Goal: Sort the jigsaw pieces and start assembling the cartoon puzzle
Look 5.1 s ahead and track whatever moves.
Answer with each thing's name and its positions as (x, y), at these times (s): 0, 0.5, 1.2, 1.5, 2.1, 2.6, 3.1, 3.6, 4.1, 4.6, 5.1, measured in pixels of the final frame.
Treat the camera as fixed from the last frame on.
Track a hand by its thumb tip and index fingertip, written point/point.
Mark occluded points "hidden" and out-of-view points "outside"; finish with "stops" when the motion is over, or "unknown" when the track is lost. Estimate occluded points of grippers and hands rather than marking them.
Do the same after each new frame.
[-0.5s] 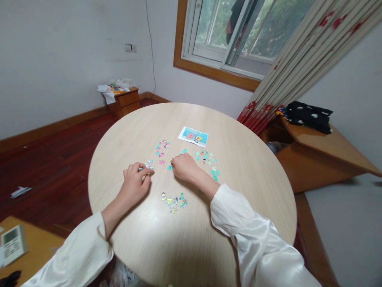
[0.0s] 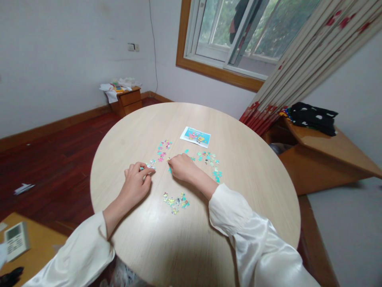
yellow jigsaw piece: (169, 159) (164, 183) (167, 187) (167, 187) hidden hidden hidden hidden hidden hidden hidden
teal patterned jigsaw piece: hidden hidden hidden hidden (193, 159) (193, 163) (172, 163) (171, 188) stops
left hand: (148, 175)/(155, 172) (149, 173)/(156, 167) (150, 171)/(154, 169) (159, 170)/(164, 166) (170, 180)/(173, 176) (183, 183)/(186, 178) (165, 176)/(167, 179) (161, 182)/(161, 188) (180, 182)/(184, 181) (181, 173)/(185, 173) (177, 171)/(182, 172)
right hand: (173, 165)/(171, 167) (170, 187)/(170, 191) (172, 162)/(165, 159) (193, 158)/(185, 152) (201, 162)/(194, 161) (200, 165)/(197, 167) (178, 166)/(177, 166) (193, 181)/(184, 178) (207, 173)/(199, 171) (212, 160)/(205, 155) (205, 153)/(198, 153)

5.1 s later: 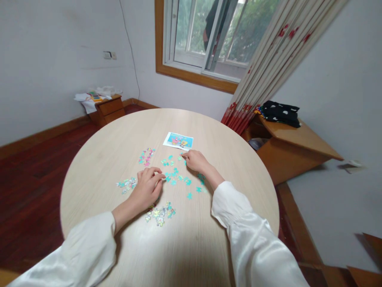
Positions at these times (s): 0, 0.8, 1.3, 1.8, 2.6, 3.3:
blue-green jigsaw piece: (181, 155) (156, 163) (142, 182) (137, 181) stops
multicolored jigsaw piece: hidden hidden hidden hidden (192, 156) (159, 160)
left hand: (160, 180)/(166, 180) (126, 170)/(129, 175) (124, 169)/(128, 172) (125, 170)/(128, 173) stops
right hand: (188, 158)/(182, 158) (164, 167)/(159, 167) (154, 185)/(144, 187) (149, 182)/(144, 186) (200, 158)/(194, 161) (164, 161)/(162, 163)

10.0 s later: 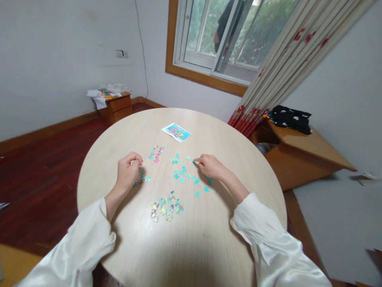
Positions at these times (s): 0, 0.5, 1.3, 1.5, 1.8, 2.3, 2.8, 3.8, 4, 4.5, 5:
light green jigsaw piece: (188, 157) (191, 154) (171, 150) (169, 154) (163, 184) (157, 171) (150, 170) stops
right hand: (200, 163)/(192, 163) (198, 157)/(195, 163) (176, 153)/(175, 154) (172, 156)/(171, 156) (168, 187)/(168, 189) (162, 176)/(162, 177) (159, 165)/(153, 168) (221, 171)/(210, 173) (227, 179)/(216, 181) (206, 182)/(200, 187) (215, 194)/(201, 196)

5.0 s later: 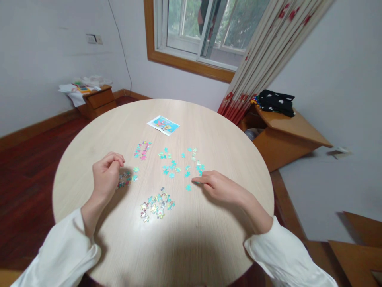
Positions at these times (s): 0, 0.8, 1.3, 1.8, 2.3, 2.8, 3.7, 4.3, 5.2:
left hand: (119, 165)/(121, 170) (121, 163)/(122, 169) (120, 164)/(121, 170) (120, 165)/(122, 170) (119, 165)/(121, 170) (118, 165)/(121, 169) (177, 218)/(176, 192) (136, 187)/(137, 170) (146, 182)/(150, 173)
right hand: (205, 186)/(192, 189) (217, 187)/(202, 181) (214, 183)/(200, 175) (213, 181)/(199, 173) (183, 175)/(176, 165) (162, 163)/(162, 150) (181, 168)/(180, 156) (194, 158)/(188, 151) (196, 182)/(192, 168)

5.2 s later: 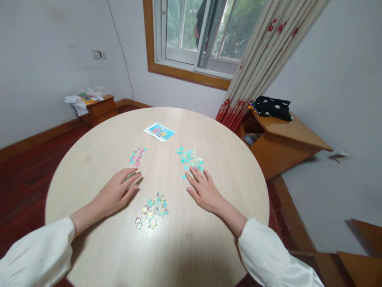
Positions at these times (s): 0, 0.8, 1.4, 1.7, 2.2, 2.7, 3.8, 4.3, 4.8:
pale green jigsaw piece: hidden hidden hidden (202, 156) (202, 156) (206, 146) stops
turquoise jigsaw piece: hidden hidden hidden hidden hidden (201, 161) (201, 161) (203, 161) (210, 150)
left hand: (137, 188)/(143, 179) (165, 174)/(158, 181) (165, 177)/(159, 184) stops
right hand: (188, 187)/(185, 174) (206, 153)/(200, 154) (209, 157)/(201, 157) (207, 158)/(199, 159) (210, 156)/(201, 152) (211, 155)/(204, 146) (211, 159)/(200, 157) (211, 164)/(206, 170) (217, 160)/(209, 160)

